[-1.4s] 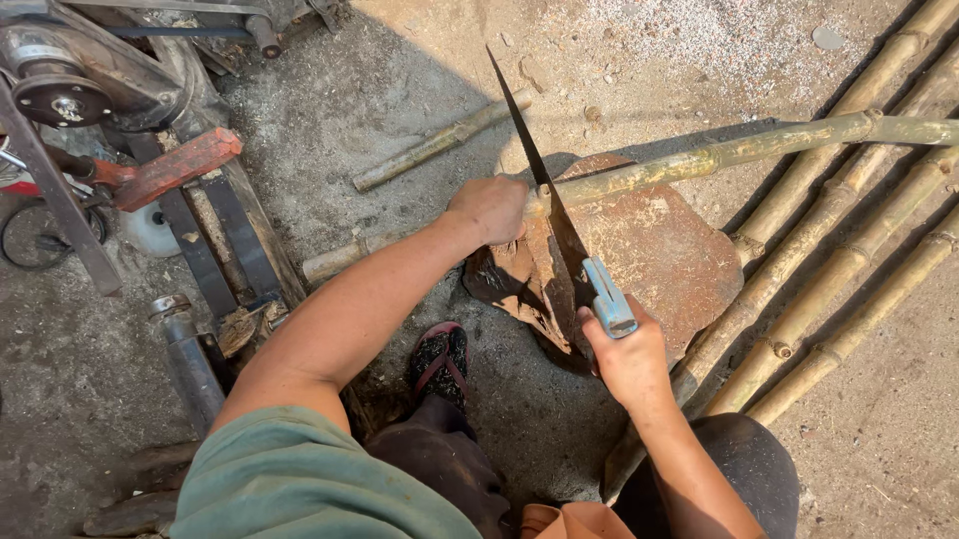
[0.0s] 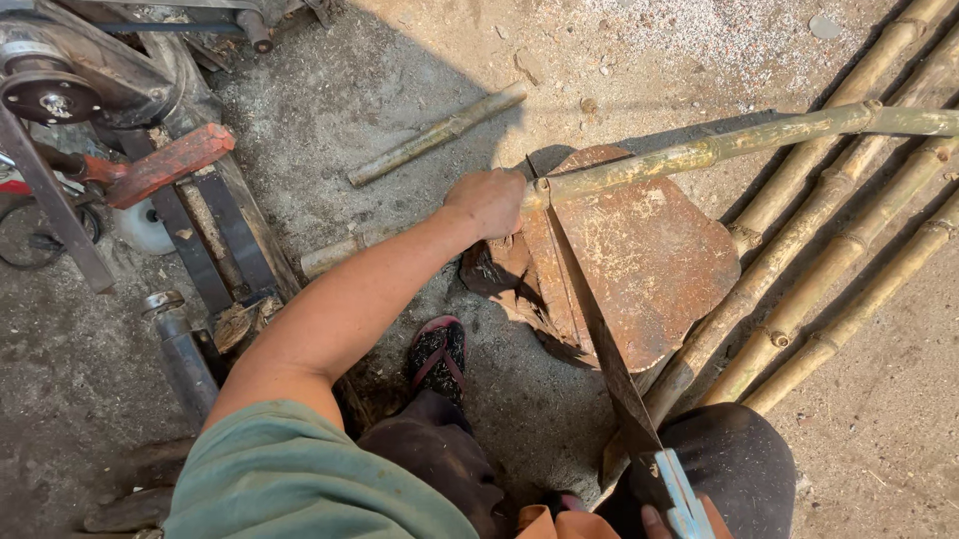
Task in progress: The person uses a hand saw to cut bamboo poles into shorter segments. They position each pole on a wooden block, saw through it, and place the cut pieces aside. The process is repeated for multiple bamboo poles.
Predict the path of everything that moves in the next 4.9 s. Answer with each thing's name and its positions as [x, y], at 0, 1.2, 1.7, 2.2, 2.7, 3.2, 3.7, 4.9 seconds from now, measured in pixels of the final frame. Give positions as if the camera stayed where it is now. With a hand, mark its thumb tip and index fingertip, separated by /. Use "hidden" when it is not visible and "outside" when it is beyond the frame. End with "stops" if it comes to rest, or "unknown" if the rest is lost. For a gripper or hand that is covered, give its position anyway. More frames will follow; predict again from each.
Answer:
hand saw with light blue handle: [617, 374] [622, 388] [606, 357] [582, 290] [589, 321] [764, 291] [709, 314] [624, 179]
long greenish bamboo pole: [704, 154] [710, 157] [712, 156] [721, 162] [774, 141] [798, 127] [809, 94] [713, 177]
short bamboo segment with a node at its end: hidden hidden hidden hidden [487, 227] [640, 83] [583, 50] [469, 177]
left hand: [499, 214]/[501, 201] [501, 214]/[507, 195] [504, 218]/[507, 201] [509, 225]/[513, 196] [488, 262]/[484, 224] [607, 129]/[588, 99] [549, 78]/[559, 37] [443, 227]/[455, 172]
right hand: [643, 478]/[660, 464] [646, 486]/[659, 465] [635, 474]/[650, 453] [604, 416]/[623, 405] [622, 457]/[642, 441] [735, 433]/[734, 443] [695, 424]/[696, 421] [621, 289]/[649, 282]

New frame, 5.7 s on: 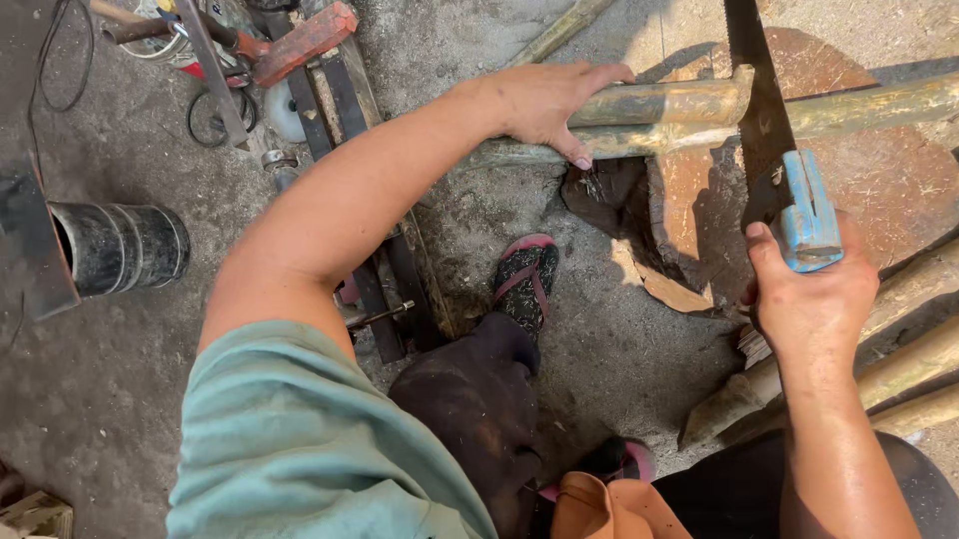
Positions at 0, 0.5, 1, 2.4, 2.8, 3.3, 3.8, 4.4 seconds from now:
hand saw with light blue handle: [764, 127] [782, 128] [811, 167] [747, 140] [744, 143] [763, 228] [761, 185] [745, 159]
long greenish bamboo pole: [824, 112] [837, 118] [719, 112] [840, 107] [829, 108] [823, 97] [836, 85] [833, 102]
short bamboo segment with a node at its end: [629, 105] [629, 100] [642, 91] [617, 102] [554, 94] [553, 63] stops
left hand: [581, 171]/[622, 73] [607, 152]/[608, 85] [617, 158]/[616, 88] [585, 168]/[576, 85] [609, 169]/[607, 115] [619, 151]/[621, 115] [613, 154]/[614, 111] [607, 161]/[622, 95]
right hand: [752, 228]/[782, 229] [793, 227]/[796, 237] [832, 220]/[823, 257] [737, 242]/[763, 244] [735, 248]/[767, 241] [754, 368]/[786, 361] [747, 317]/[774, 304] [741, 271]/[775, 259]

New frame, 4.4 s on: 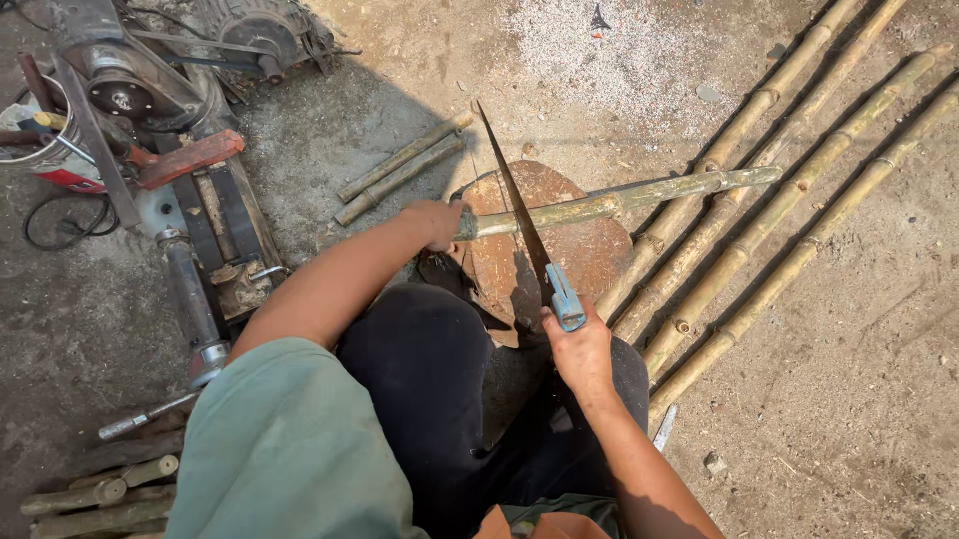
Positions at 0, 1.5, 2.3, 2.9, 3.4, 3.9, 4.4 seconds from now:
hand saw with light blue handle: [532, 240] [496, 255] [511, 293] [514, 306] [514, 307] [507, 275] [506, 257]
long greenish bamboo pole: [577, 210] [536, 228] stops
left hand: [452, 251]/[456, 207] [459, 246]/[462, 248] [467, 242]/[468, 243] [467, 246]/[465, 248] [472, 240]/[468, 246] [468, 239]/[467, 243] [465, 245]/[467, 245]
right hand: [544, 310]/[563, 301] [501, 329]/[520, 327] [513, 373]/[532, 372] [516, 400]/[532, 399] [516, 392]/[534, 389] [512, 363]/[533, 357] [516, 344]/[534, 342]

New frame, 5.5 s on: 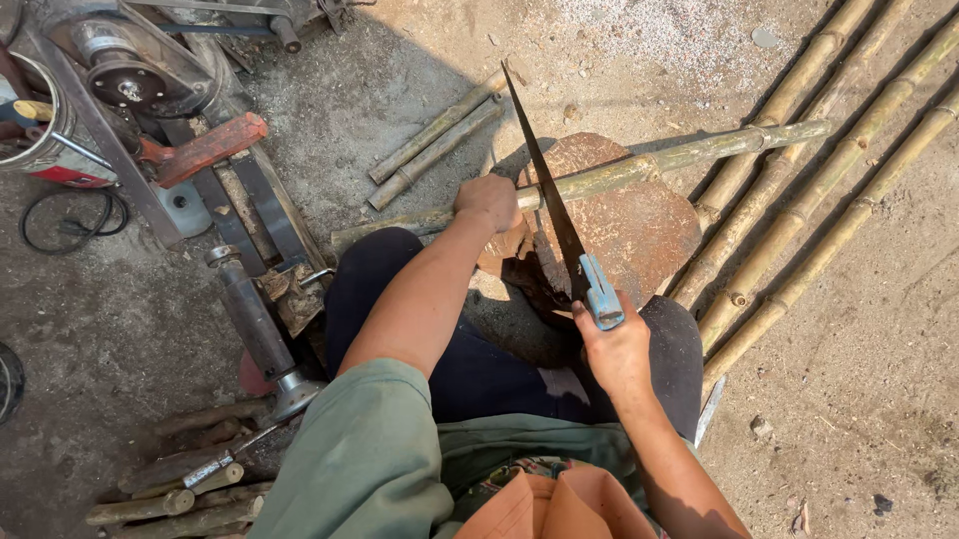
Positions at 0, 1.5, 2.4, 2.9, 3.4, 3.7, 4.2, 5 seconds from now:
hand saw with light blue handle: [560, 222] [594, 320] [585, 300] [547, 209] [594, 329] [567, 250] [554, 226] [590, 306]
right hand: [581, 322]/[595, 324] [609, 407]/[627, 390] [615, 401]/[629, 388] [561, 282]/[576, 279] [613, 414]/[629, 404] [593, 345]/[609, 342] [575, 301]/[599, 296] [632, 392]/[645, 383]

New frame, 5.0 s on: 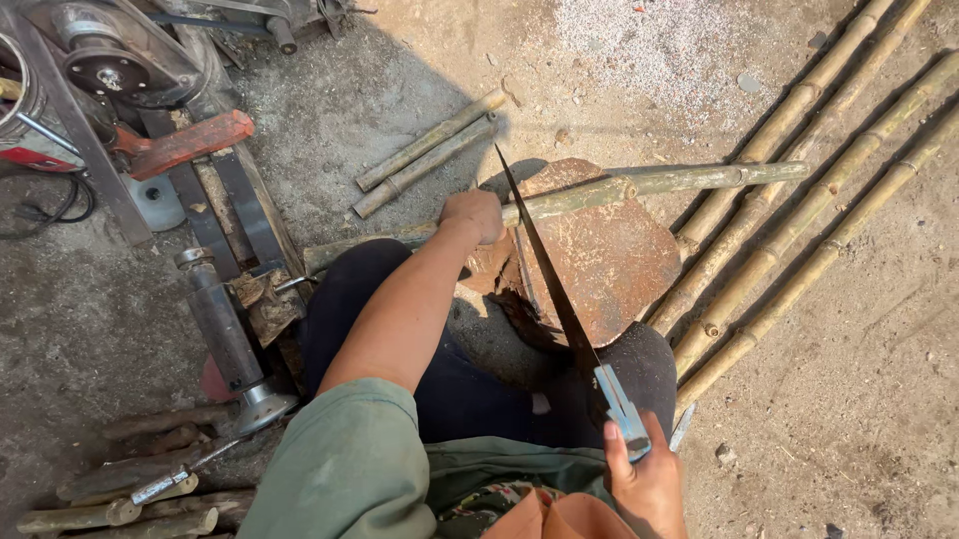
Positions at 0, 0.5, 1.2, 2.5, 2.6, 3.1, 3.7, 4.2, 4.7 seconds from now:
hand saw with light blue handle: [572, 326] [560, 307] [565, 309] [542, 264] [563, 330] [545, 261] [555, 297] [551, 279] [537, 230]
long greenish bamboo pole: [562, 201] [553, 201] [555, 194] [554, 187] [547, 196] [567, 187] [565, 197] [565, 180] [576, 181]
right hand: [610, 416]/[622, 407] [597, 395]/[613, 383] [602, 401]/[610, 400] [578, 359]/[589, 357] [603, 427]/[614, 412] [580, 356]/[591, 357] [585, 390]/[597, 382] [586, 378]/[599, 372] [570, 311]/[585, 315]

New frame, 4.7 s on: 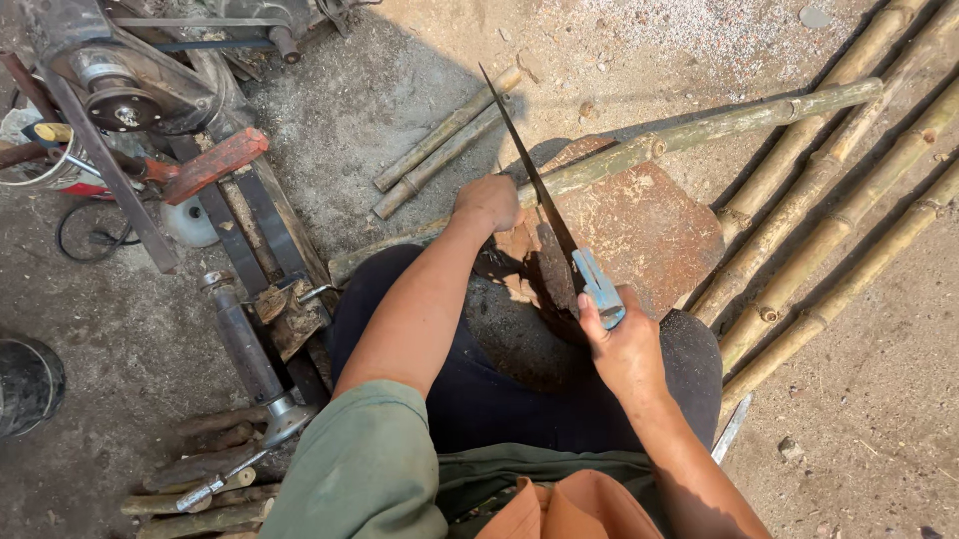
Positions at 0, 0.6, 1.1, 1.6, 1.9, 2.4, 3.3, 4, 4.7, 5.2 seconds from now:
hand saw with light blue handle: [556, 225] [571, 262] [561, 226] [567, 237] [610, 359] [593, 321] [562, 225] [574, 280] [606, 356] [605, 344]
long greenish bamboo pole: [602, 165] [598, 175] [598, 172] [593, 178] [592, 174] [589, 175] [597, 180] [595, 184] [600, 183] [598, 173]
right hand: [592, 311]/[612, 314] [603, 361]/[618, 357] [588, 322]/[603, 324] [595, 330]/[616, 329] [639, 461]/[658, 446] [630, 424]/[644, 413] [591, 315]/[606, 320] [603, 380]/[617, 376] [638, 454]/[650, 441] [632, 432]/[643, 424]

